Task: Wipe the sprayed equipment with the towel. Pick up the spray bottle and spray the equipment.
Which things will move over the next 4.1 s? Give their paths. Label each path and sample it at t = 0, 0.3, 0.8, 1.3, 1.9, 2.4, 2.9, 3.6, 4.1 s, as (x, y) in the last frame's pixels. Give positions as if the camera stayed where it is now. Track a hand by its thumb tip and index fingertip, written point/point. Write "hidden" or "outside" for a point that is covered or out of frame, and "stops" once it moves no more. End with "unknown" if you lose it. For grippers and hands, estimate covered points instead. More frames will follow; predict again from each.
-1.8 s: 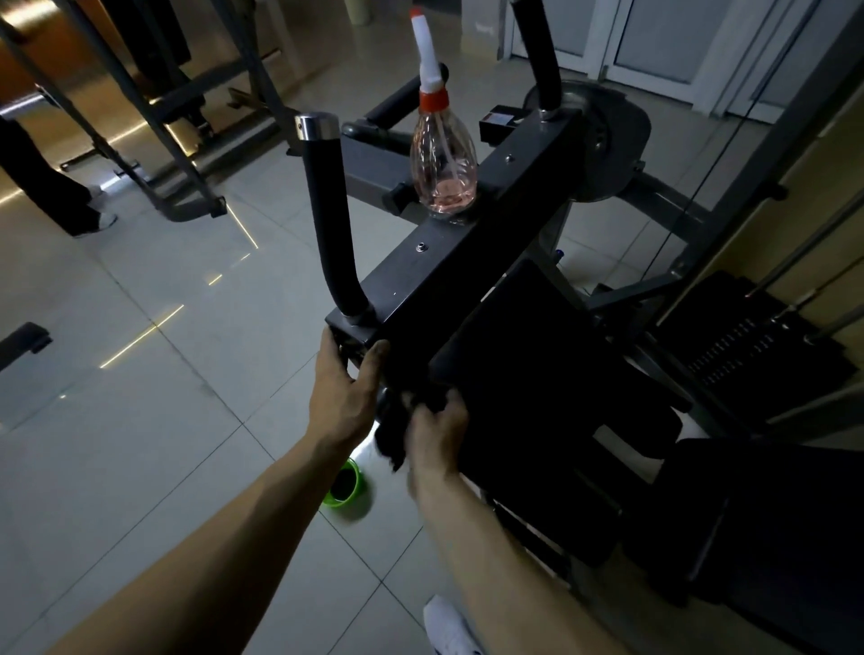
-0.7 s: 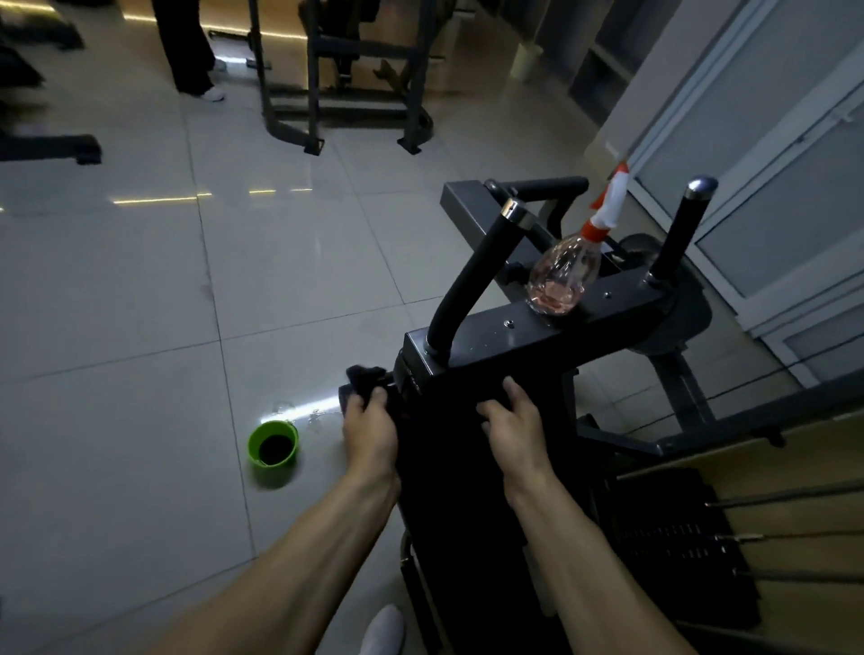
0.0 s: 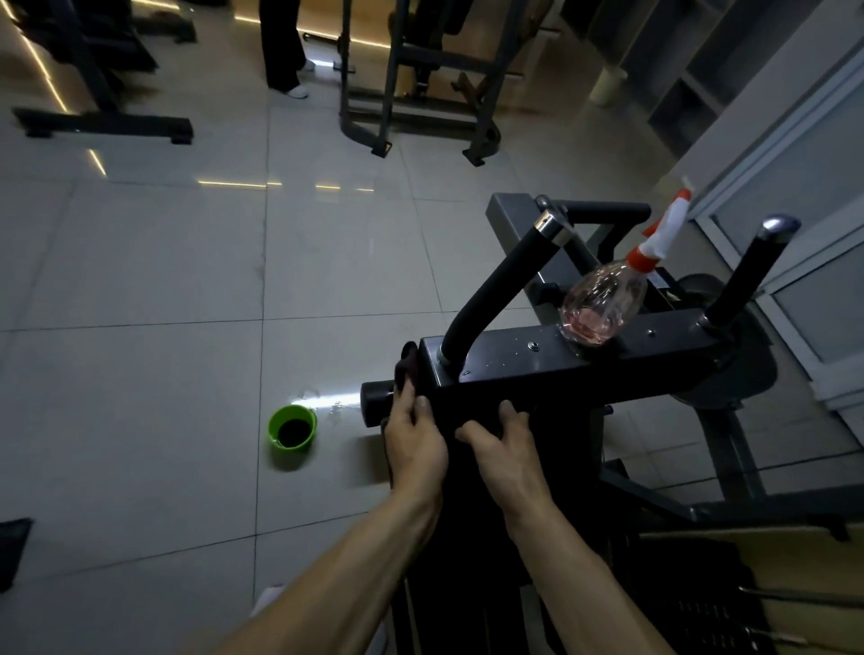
clear spray bottle with white and red nozzle: (614, 289) (614, 289) (615, 293) (612, 268) (425, 179) (455, 224) (438, 265) (385, 260) (369, 300)
dark towel: (406, 367) (412, 359) (444, 275) (436, 247) (322, 175) (437, 213) (469, 266) (446, 273) (410, 307)
left hand: (418, 398)/(413, 368) (417, 382)/(419, 361) (435, 284)/(455, 282) (435, 213)/(449, 211) (337, 142)/(342, 151) (467, 198)/(464, 213) (476, 267)/(470, 276) (463, 275)/(452, 280) (446, 306)/(439, 325)
right hand: (460, 430)/(496, 404) (471, 434)/(500, 400) (601, 312)/(645, 298) (617, 214)/(639, 232) (425, 101)/(463, 115) (463, 162)/(526, 191) (473, 253)/(483, 270) (422, 267)/(419, 274) (412, 288)/(408, 347)

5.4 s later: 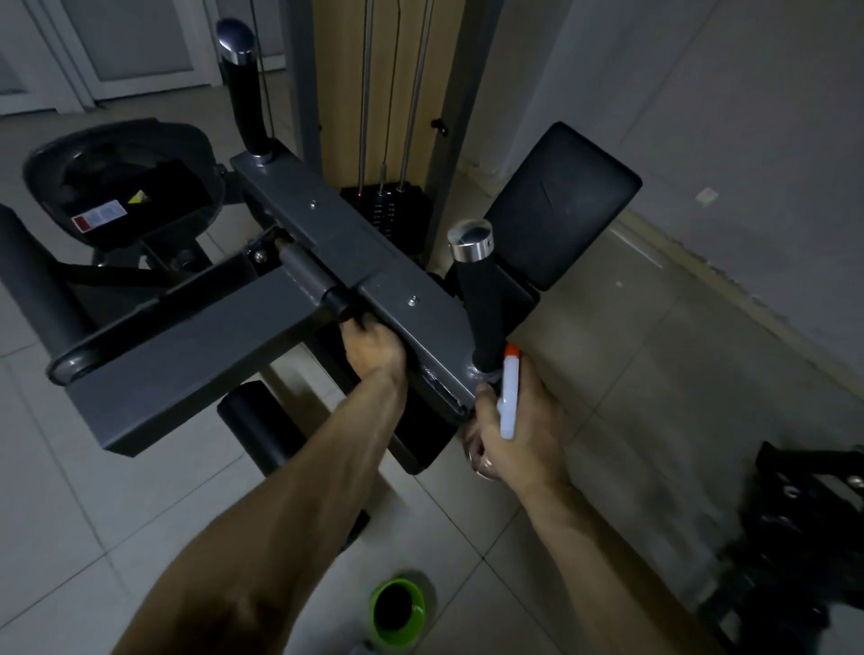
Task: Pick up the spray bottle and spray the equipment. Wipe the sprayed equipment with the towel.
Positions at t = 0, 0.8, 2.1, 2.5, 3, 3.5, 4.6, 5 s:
clear spray bottle with white and red nozzle: (494, 429) (503, 436) (535, 484) (570, 552) (516, 529) (262, 428) (176, 201) (339, 187)
dark towel: (356, 317) (382, 340) (399, 362) (475, 420) (428, 389) (106, 314) (78, 176) (186, 170)
left hand: (364, 323)/(358, 311) (414, 373)/(411, 335) (406, 371)/(392, 357) (461, 419)/(481, 398) (429, 380)/(450, 365) (81, 227)/(138, 232) (98, 135)/(92, 138) (210, 145)/(209, 143)
right hand: (482, 389)/(504, 360) (494, 403)/(509, 358) (527, 442)/(537, 398) (570, 509)/(575, 465) (518, 497)/(523, 437) (230, 335)/(226, 306) (167, 74)/(183, 69) (337, 109)/(372, 102)

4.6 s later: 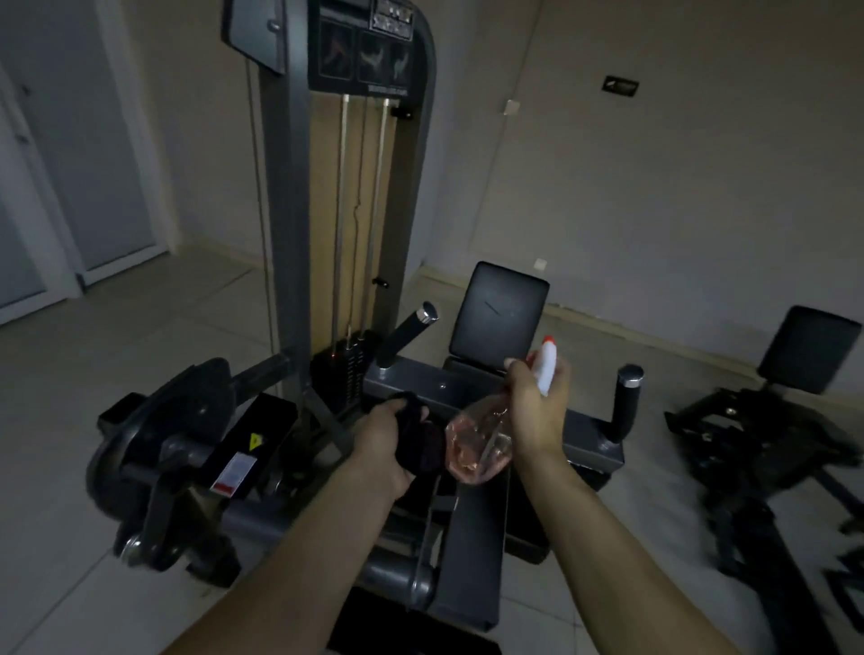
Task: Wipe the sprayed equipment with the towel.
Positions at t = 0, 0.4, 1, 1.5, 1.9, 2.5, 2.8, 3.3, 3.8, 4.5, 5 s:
clear spray bottle with white and red nozzle: (495, 424) (510, 372) (499, 383) stops
dark towel: (420, 438) (412, 403) (383, 406) (382, 444) (419, 423) (407, 424) (433, 429) (407, 425) (376, 412) (327, 406) (364, 370)
left hand: (416, 405)/(428, 409) (418, 379)/(423, 379) (384, 381)/(393, 383) (375, 426)/(385, 413) (375, 390)/(376, 350) (377, 384)/(385, 360) (379, 384)/(386, 361) (377, 384)/(383, 358) (356, 376)/(365, 365) (332, 408)/(334, 414) (363, 367)/(366, 376)
right hand: (512, 361)/(525, 356) (513, 333)/(529, 324) (496, 404)/(533, 388) (391, 446)/(387, 443) (416, 417)/(419, 418) (393, 415)/(402, 415) (421, 423)/(421, 417) (395, 418)/(400, 417) (381, 401)/(379, 410) (360, 399)/(361, 400) (369, 413)/(400, 371)

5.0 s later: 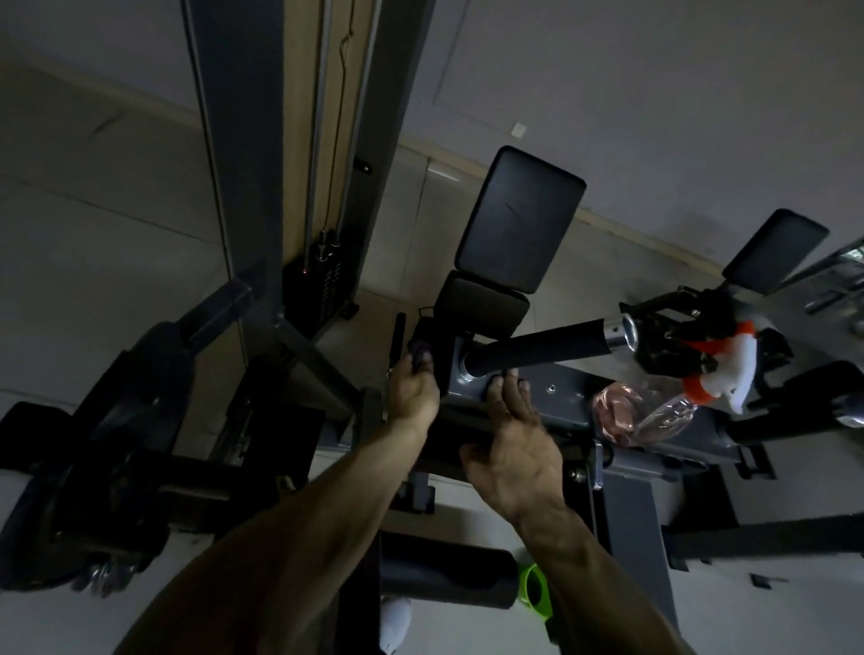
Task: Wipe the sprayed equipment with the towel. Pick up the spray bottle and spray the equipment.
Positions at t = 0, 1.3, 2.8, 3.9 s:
clear spray bottle with white and red nozzle: (661, 404) (661, 404) outside (750, 294)
dark towel: (421, 352) (444, 435) outside (721, 296)
left hand: (426, 353)/(420, 356) (436, 427)/(433, 421) outside (733, 276)/(705, 278)
right hand: (464, 441)/(498, 371) (496, 437)/(501, 384) outside (780, 276)/(764, 249)

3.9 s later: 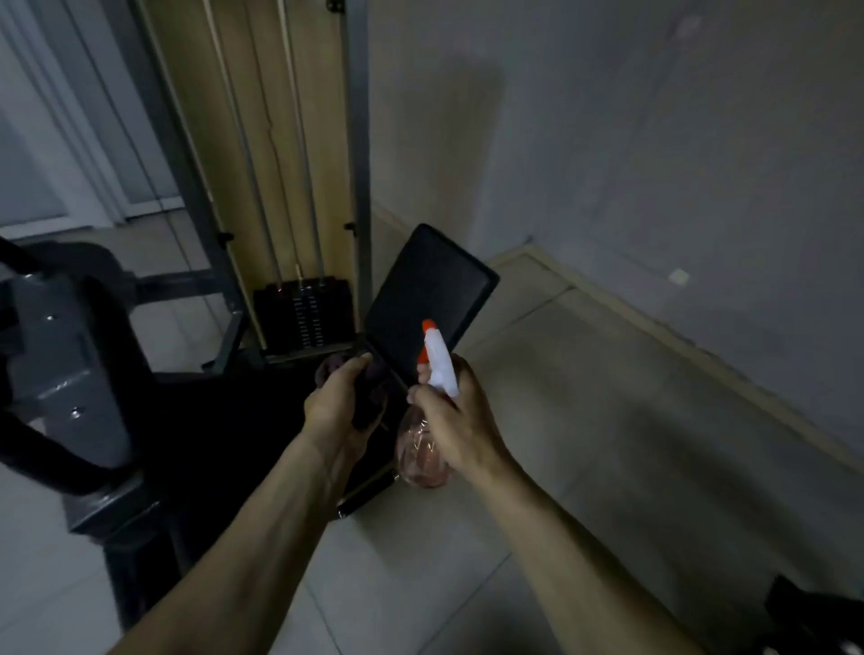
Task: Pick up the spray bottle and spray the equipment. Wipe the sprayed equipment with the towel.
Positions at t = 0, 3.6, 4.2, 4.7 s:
clear spray bottle with white and red nozzle: (427, 421) (286, 553) outside (329, 634)
dark towel: (359, 386) (216, 624) outside outside
left hand: (368, 359)/(366, 358) (202, 620)/(184, 624) outside outside
right hand: (419, 388)/(425, 341) (209, 597)/(179, 577) outside (275, 652)/outside

